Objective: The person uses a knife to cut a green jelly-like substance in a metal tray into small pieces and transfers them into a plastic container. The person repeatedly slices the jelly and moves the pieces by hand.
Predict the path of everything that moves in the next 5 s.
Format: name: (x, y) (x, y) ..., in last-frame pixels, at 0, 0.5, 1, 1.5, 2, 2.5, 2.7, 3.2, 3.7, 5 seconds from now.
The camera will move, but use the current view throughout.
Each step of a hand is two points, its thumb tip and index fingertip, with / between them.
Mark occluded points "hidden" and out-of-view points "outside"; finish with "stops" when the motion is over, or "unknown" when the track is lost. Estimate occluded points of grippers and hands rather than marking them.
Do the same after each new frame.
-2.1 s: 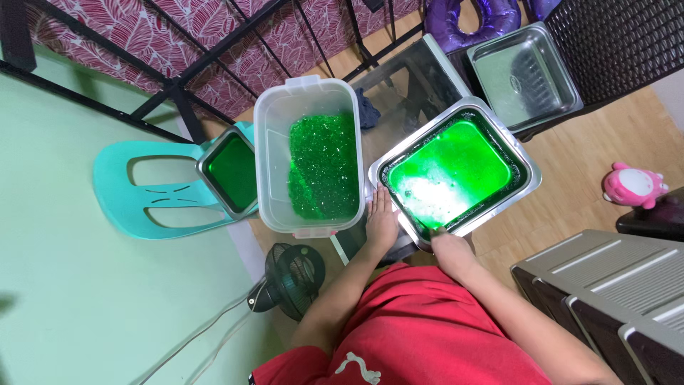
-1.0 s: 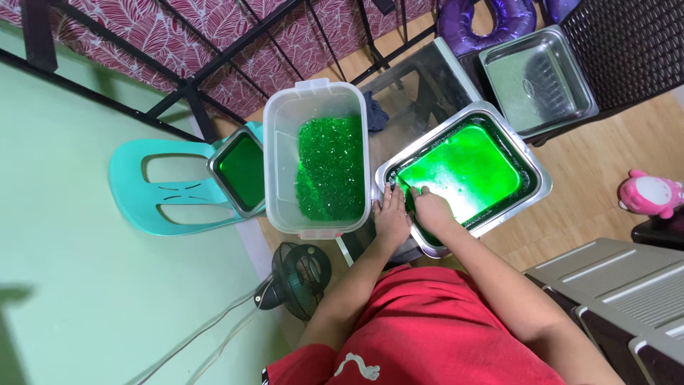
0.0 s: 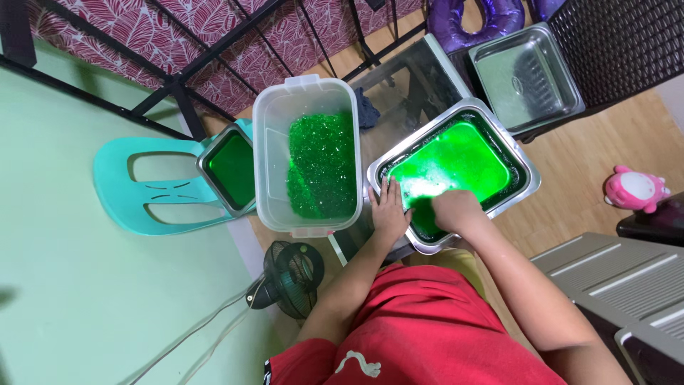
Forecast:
kitchen knife: (432, 202) (409, 180) (435, 212) (440, 211) (413, 175) (435, 206) (453, 226) (423, 175) (422, 181) (431, 191)
left hand: (412, 211)/(395, 183) (412, 212)/(398, 183) (413, 207)/(399, 182) (422, 211)/(403, 180) (419, 216)/(404, 182) (424, 212)/(405, 181) (425, 210)/(405, 180) (424, 205)/(407, 177) stops
right hand: (443, 216)/(443, 213) (417, 208)/(411, 177) (447, 236)/(437, 213) (451, 223)/(452, 224) (422, 214)/(416, 173) (447, 237)/(438, 204) (455, 237)/(462, 243) (430, 202)/(423, 169) (427, 206)/(425, 180) (437, 212)/(433, 187)

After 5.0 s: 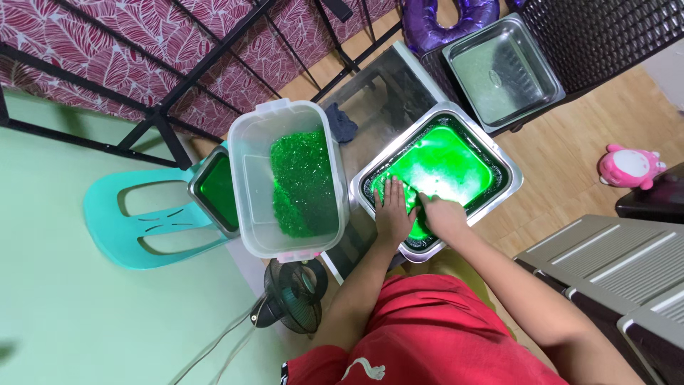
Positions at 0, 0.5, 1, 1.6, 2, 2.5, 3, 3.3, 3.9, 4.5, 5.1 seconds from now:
kitchen knife: (420, 196) (448, 221) (412, 168) (443, 214) (420, 168) (425, 185) (424, 169) (414, 161) (428, 170) (431, 172) (421, 153)
left hand: (418, 207)/(398, 181) (383, 171)/(372, 156) (365, 168)/(362, 160) (413, 193)/(405, 172) (416, 197)/(405, 171) (415, 196)/(401, 171) (422, 194)/(407, 168) (421, 193)/(407, 167) (423, 181)/(402, 160) (422, 177)/(405, 156) (420, 168)/(403, 149)
right hand: (429, 216)/(422, 192) (458, 235)/(462, 237) (428, 189)/(414, 167) (453, 229)/(449, 220) (433, 188)/(422, 165) (436, 201)/(427, 184) (434, 187)/(426, 168) (424, 187)/(417, 161) (438, 188)/(434, 174) (439, 188)/(436, 179) (422, 167)/(420, 152)

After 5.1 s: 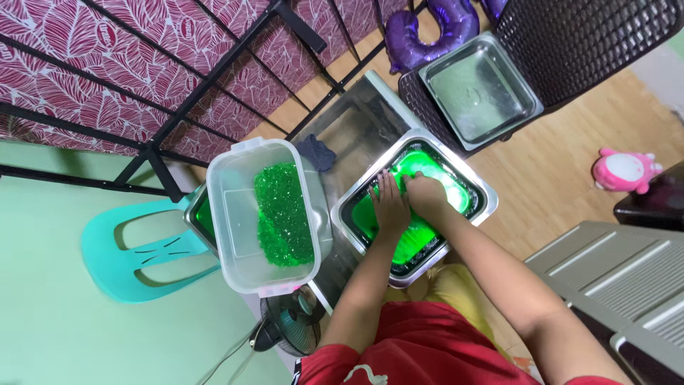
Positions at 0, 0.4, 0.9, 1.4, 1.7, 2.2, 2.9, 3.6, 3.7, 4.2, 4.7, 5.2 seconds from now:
kitchen knife: (405, 178) (454, 222) (410, 173) (457, 218) (410, 168) (464, 220) (457, 204) (437, 182) (454, 197) (420, 157) (467, 205) (436, 240)
left hand: (406, 192)/(388, 174) (409, 192)/(391, 172) (412, 190)/(393, 171) (414, 187)/(394, 168) (414, 186)/(394, 166) (417, 183)/(396, 164) (416, 182)/(399, 162) (415, 182)/(397, 162) (415, 181)/(397, 162) (411, 186)/(394, 165) (379, 230)/(375, 219) (375, 245)/(372, 237)
right hand: (407, 192)/(404, 177) (459, 233)/(460, 231) (415, 189)/(410, 173) (464, 227)/(464, 227) (415, 185)/(411, 169) (471, 228)/(471, 229) (463, 214)/(458, 207) (443, 193)/(438, 182) (457, 207)/(458, 201) (425, 166)/(421, 157) (477, 217)/(480, 217) (448, 260)/(442, 239)

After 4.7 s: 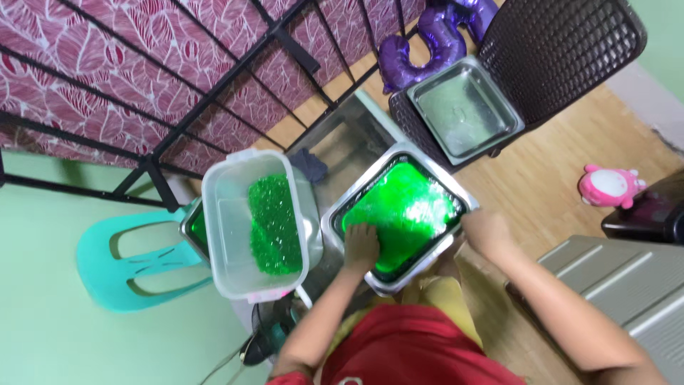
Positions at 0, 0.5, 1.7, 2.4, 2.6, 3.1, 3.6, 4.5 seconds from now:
kitchen knife: (462, 215) (430, 247) (435, 273) (434, 273) (435, 273) (427, 270) stops
left hand: (377, 239)/(373, 229) (372, 254)/(369, 246) (378, 254)/(372, 246) (391, 270)/(381, 264) (401, 281)/(393, 275) (383, 255)/(371, 255) (371, 231)/(362, 228) (406, 259)/(388, 262)
right hand: (471, 226)/(474, 227) (442, 266)/(436, 246) (445, 292)/(441, 275) (445, 293)/(443, 276) (446, 292)/(442, 275) (439, 288)/(434, 271) (431, 286)/(426, 267) (436, 290)/(432, 273)

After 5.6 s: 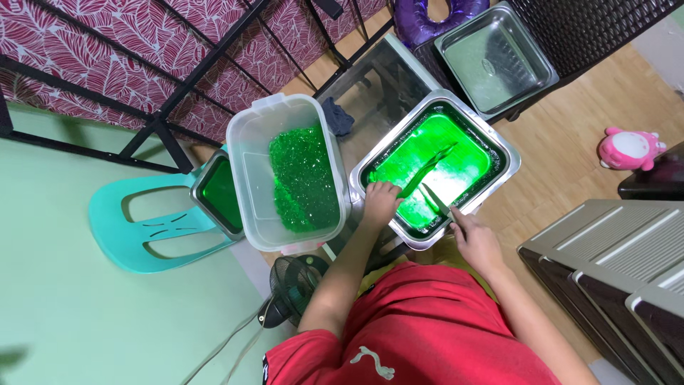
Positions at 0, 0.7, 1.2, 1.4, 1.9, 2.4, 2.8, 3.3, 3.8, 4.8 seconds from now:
kitchen knife: (444, 209) (445, 213) (436, 212) (433, 208) (437, 209) (440, 212) (442, 213) (446, 215) (448, 209) (432, 195)
short green jelly piece: (403, 194) (399, 204) (403, 201) (406, 200) (410, 197) (411, 198) (412, 196) (420, 194) (416, 192) (373, 185)
left hand: (402, 202)/(400, 192) (396, 209)/(386, 198) (408, 207)/(401, 195) (411, 205)/(406, 193) (412, 204)/(408, 193) (415, 207)/(409, 195) (416, 201)/(410, 192) (423, 202)/(418, 193) (422, 196)/(422, 186) (356, 178)/(373, 167)
right hand: (453, 226)/(452, 207) (455, 230)/(453, 212) (446, 232)/(440, 213) (445, 230)/(438, 208) (447, 232)/(442, 210) (450, 233)/(445, 212) (453, 235)/(446, 213) (456, 236)/(450, 215) (456, 228)/(454, 210) (442, 220)/(443, 199)

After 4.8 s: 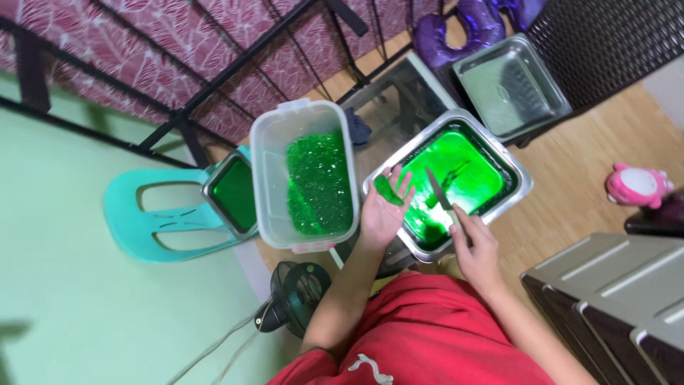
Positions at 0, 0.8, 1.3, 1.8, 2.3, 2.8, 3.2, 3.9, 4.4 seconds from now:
kitchen knife: (446, 203) (391, 217) (390, 215) (389, 218) (386, 220) (387, 221) (385, 221) (383, 224) (391, 222)
short green jelly piece: (387, 190) (368, 201) stops
left hand: (371, 182)/(389, 173) (349, 193)/(366, 175) (352, 196)/(367, 180) (351, 196)/(366, 179) (351, 195)/(366, 182) (352, 194)/(365, 182) (354, 195)/(367, 184) (351, 196)/(367, 185) (340, 192)/(365, 177)
right hand: (454, 228)/(456, 208) (411, 248)/(399, 221) (412, 247)/(397, 221) (411, 247)/(396, 219) (406, 252)/(393, 224) (407, 251)/(393, 225) (402, 253)/(391, 222) (402, 254)/(388, 226) (418, 255)/(396, 223)

